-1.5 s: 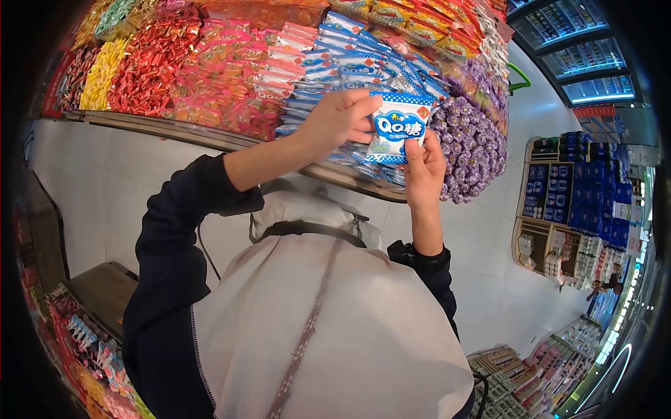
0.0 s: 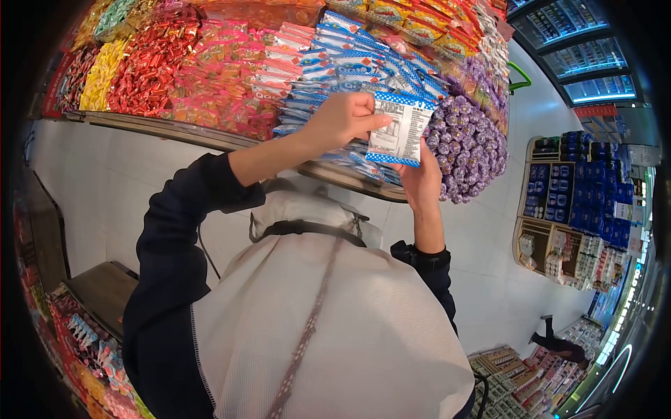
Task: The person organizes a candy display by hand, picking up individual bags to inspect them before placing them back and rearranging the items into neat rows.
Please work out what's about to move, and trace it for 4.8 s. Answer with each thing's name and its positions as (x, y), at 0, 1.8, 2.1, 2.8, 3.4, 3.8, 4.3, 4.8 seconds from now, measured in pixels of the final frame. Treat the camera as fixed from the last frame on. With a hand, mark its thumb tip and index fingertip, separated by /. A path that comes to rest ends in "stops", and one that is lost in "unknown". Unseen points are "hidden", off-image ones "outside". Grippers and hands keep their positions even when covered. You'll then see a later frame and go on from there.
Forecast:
blue and white QQ candy bag: (399, 129) (393, 136) (395, 136) (374, 196) (355, 201) (332, 199) (353, 171) (412, 130)
left hand: (388, 121)/(376, 124) (386, 131)/(374, 135) (388, 131)/(375, 135) (388, 166)/(388, 173) (363, 184)/(374, 184) (345, 185)/(355, 187) (342, 154)/(350, 152) (320, 120)/(324, 115)

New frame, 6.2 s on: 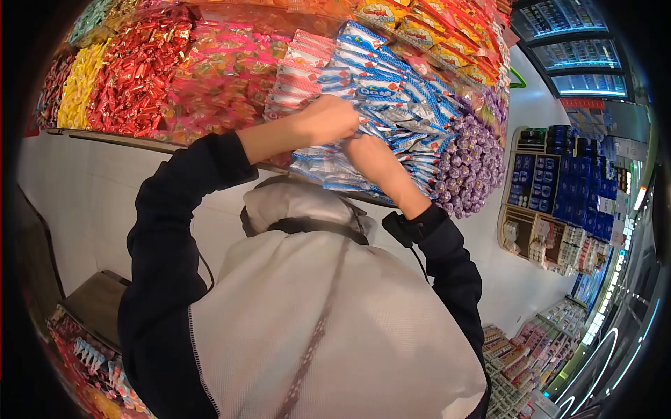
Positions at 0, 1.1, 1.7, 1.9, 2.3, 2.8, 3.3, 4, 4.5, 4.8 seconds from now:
blue and white QQ candy bag: hidden hidden (427, 108) (421, 144) (402, 150) (398, 139) (395, 132) (447, 100) (392, 82) hidden
left hand: (348, 133)/(342, 130) (369, 104)/(368, 96) (421, 87)/(413, 78) (415, 114)/(409, 110) (398, 104)/(411, 102) (374, 125)/(374, 130) (367, 146)/(374, 127) (365, 101)/(373, 93) (366, 102)/(372, 101) (362, 105)/(365, 106)
right hand: (352, 152)/(354, 153) (410, 149)/(410, 133) (446, 149)/(421, 131) (428, 145)/(382, 142) (414, 163)/(404, 140) (406, 156)/(410, 149) (401, 143)/(398, 130) (442, 107)/(450, 93) (397, 89)/(398, 78) (379, 93)/(375, 85)

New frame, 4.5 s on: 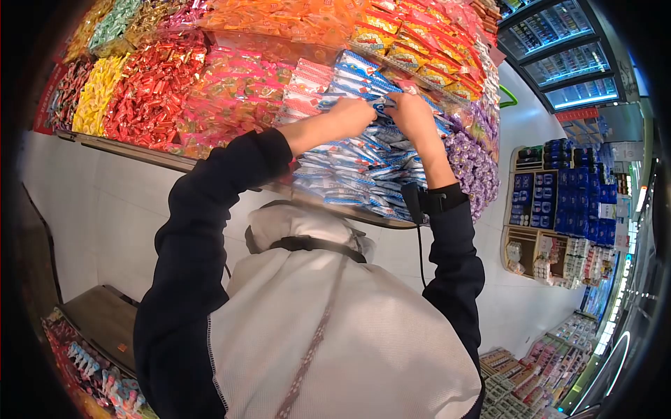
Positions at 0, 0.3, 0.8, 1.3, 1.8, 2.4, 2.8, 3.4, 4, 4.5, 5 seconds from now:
left hand: (361, 123)/(367, 122) (358, 125)/(361, 127) (363, 126)/(360, 127) (364, 124)/(364, 125) (355, 103)/(357, 93) (348, 101)/(344, 101) (346, 99)/(345, 95) (343, 113)/(344, 113) (343, 118)/(351, 111) (346, 118)/(345, 114) (421, 94)/(425, 88)
right hand: (389, 110)/(389, 100) (373, 114)/(369, 108) (369, 117)/(368, 112) (373, 119)/(372, 113) (408, 114)/(406, 102) (405, 154)/(402, 142) (407, 157)/(404, 145) (409, 161)/(405, 149) (429, 178)/(426, 168) (457, 186)/(454, 177) (479, 189)/(477, 180)

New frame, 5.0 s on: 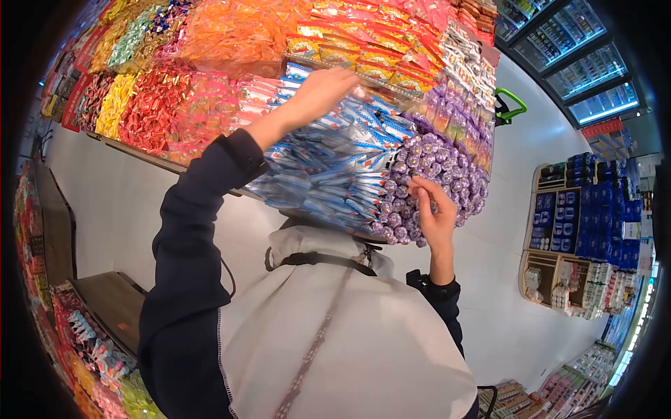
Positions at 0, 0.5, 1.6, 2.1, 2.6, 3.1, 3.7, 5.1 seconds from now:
small pink-wrapped marshmallow candy: (358, 92) (363, 87) (415, 195) (403, 180) (396, 185) (373, 176) (412, 25) outside
left hand: (348, 91)/(353, 84) (350, 88)/(354, 82) (393, 207)/(403, 204) (390, 180)/(389, 162) (389, 175)/(390, 166) (358, 163)/(360, 153) (257, 125)/(263, 117) (239, 126)/(244, 118)
right hand: (421, 190)/(417, 179) (435, 188)/(431, 178) (440, 177)/(417, 178) (407, 197)/(418, 180) (411, 194)/(414, 187) (379, 185)/(388, 169) (411, 14)/(418, 9) outside

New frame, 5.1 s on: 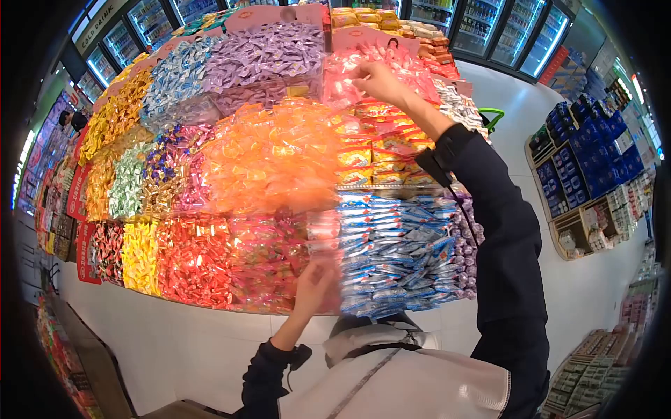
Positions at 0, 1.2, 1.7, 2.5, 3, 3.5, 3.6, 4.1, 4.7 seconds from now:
blue and white QQ candy bag: hidden hidden hidden (420, 250) (432, 270) (432, 274) (431, 274) (439, 260) (432, 263)
left hand: (332, 272)/(333, 263) (397, 269)/(399, 262) (401, 269)/(406, 257) (404, 260)/(411, 254) (432, 258)/(431, 247) (426, 256)/(426, 252) (426, 256)/(425, 250) (430, 269)/(424, 264) (423, 273)/(418, 265)
right hand: (354, 82)/(355, 78) (472, 268)/(469, 263) (451, 272)/(446, 268) (453, 267)/(448, 264) (447, 275)/(441, 258) (443, 281)/(438, 267) (443, 278)/(439, 265) (452, 268)/(448, 256) (446, 269)/(444, 266)

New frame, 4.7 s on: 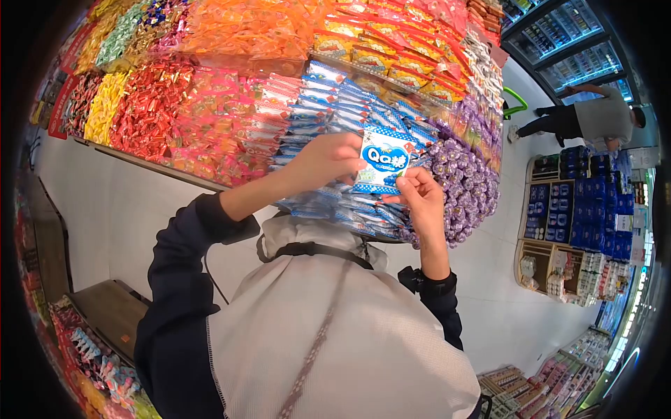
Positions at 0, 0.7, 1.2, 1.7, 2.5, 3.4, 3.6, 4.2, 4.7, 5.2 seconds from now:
blue and white QQ candy bag: (383, 162) (387, 166) (388, 167) (374, 218) (405, 202) (381, 186) (361, 174) (338, 163) hidden hidden
left hand: (365, 165)/(364, 156) (368, 165)/(371, 155) (371, 172)/(375, 159) (363, 220)/(369, 204) (314, 183)/(322, 173) (319, 167)/(330, 158) (321, 175)/(334, 165) (314, 180)/(327, 173) stops
right hand: (398, 181)/(396, 175) (403, 177)/(404, 187) (400, 183)/(402, 186) (373, 218)/(379, 202) (400, 207)/(411, 201) (378, 190)/(389, 184) (362, 182)/(371, 175) (345, 178)/(343, 168) (340, 170)/(341, 170) (338, 172)/(340, 172)

